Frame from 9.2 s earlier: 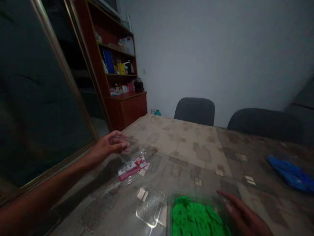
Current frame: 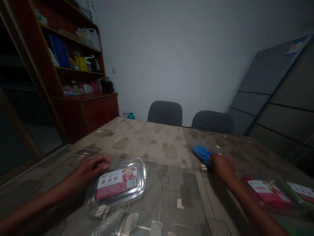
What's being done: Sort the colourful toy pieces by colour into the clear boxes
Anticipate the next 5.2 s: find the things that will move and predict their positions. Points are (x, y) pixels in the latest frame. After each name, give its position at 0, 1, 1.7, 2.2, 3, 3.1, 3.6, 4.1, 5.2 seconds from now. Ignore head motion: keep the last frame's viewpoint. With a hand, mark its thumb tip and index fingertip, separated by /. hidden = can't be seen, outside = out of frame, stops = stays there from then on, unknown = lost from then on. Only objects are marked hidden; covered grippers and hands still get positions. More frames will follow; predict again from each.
clear box of blue toy pieces: (205, 155) (202, 162) (153, 232) (143, 232) outside outside outside outside (151, 235)
clear lid with pink and white label: hidden (131, 190) (131, 190) (128, 188) (146, 211) (157, 227) (156, 233) (159, 234) (156, 230)
right hand: (210, 163)/(212, 161) (205, 156)/(208, 152) (175, 228)/(164, 201) (167, 231)/(155, 210) (187, 196)/(181, 183) (184, 201)/(178, 189) (181, 209)/(174, 201) (175, 195)/(177, 212) (174, 190)/(178, 210)

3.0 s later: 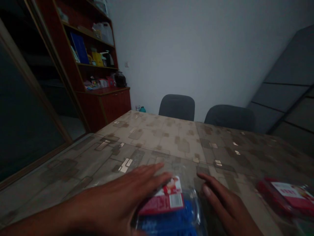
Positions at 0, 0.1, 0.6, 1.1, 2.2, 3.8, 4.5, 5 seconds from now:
clear box of blue toy pieces: (169, 218) (176, 221) (174, 224) (174, 225) (168, 216) (173, 212) stops
clear lid with pink and white label: (162, 195) (172, 211) (171, 216) (173, 217) (170, 213) (173, 204) stops
left hand: (139, 233)/(168, 174) outside/(180, 192) outside/(178, 197) outside/(173, 196) (153, 182)/(149, 188) (157, 180)/(156, 180) (155, 220)/(161, 179) (151, 228)/(155, 180)
right hand: (203, 187)/(196, 175) (199, 191)/(192, 180) (195, 199)/(187, 190) (190, 186)/(191, 201) (188, 181)/(191, 199) (189, 178)/(192, 194) unknown

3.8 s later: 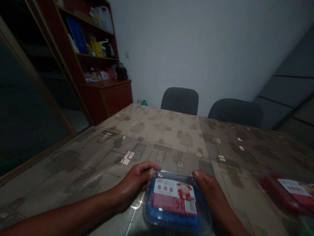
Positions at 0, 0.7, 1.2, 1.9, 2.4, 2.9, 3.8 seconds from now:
clear box of blue toy pieces: (175, 205) (176, 206) (175, 205) (175, 203) (178, 203) (175, 201) (193, 187)
clear lid with pink and white label: (175, 196) (176, 197) (175, 197) (174, 194) (177, 195) (174, 193) (193, 180)
left hand: (159, 173)/(158, 173) (157, 212)/(163, 172) (154, 219)/(157, 173) (156, 216)/(158, 171) (165, 234)/(182, 187) (167, 234)/(178, 184) (180, 200)/(190, 166)

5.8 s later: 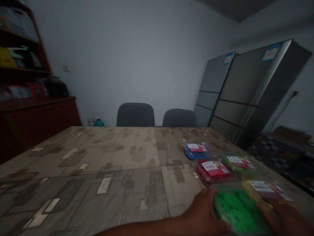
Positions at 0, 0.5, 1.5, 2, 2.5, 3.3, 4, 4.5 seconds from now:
plain clear plastic box: (239, 211) (160, 206) (98, 220) (80, 230) (33, 228) (32, 222) (53, 216) (64, 215)
plain clear plastic lid: (241, 206) (161, 201) (98, 215) (80, 225) (33, 223) (38, 214) (55, 182) (107, 147)
bunch of green toy pieces: (238, 211) (161, 206) (103, 221) (87, 231) (44, 229) (48, 220) (68, 213) (77, 212)
left hand: outside/(223, 195) (139, 213)/(143, 183) outside/(85, 192) outside/(70, 191) outside/(0, 199) outside outside/(5, 196) (23, 221)/(29, 213)

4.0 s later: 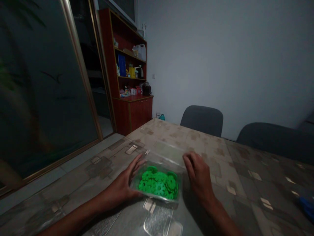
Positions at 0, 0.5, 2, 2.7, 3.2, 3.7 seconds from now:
plain clear plastic box: (158, 183) (160, 185) (156, 163) (152, 143) (151, 136) (150, 136)
plain clear plastic lid: (164, 161) (194, 148) (191, 158) (188, 159) (178, 152) (181, 147)
left hand: (145, 193)/(141, 154) (146, 174)/(146, 170) (142, 169)/(152, 167) unknown
right hand: (186, 156)/(184, 160) (210, 159)/(207, 164) (198, 161)/(198, 165) (198, 159)/(198, 161) (191, 147)/(189, 149) (189, 142)/(190, 141)

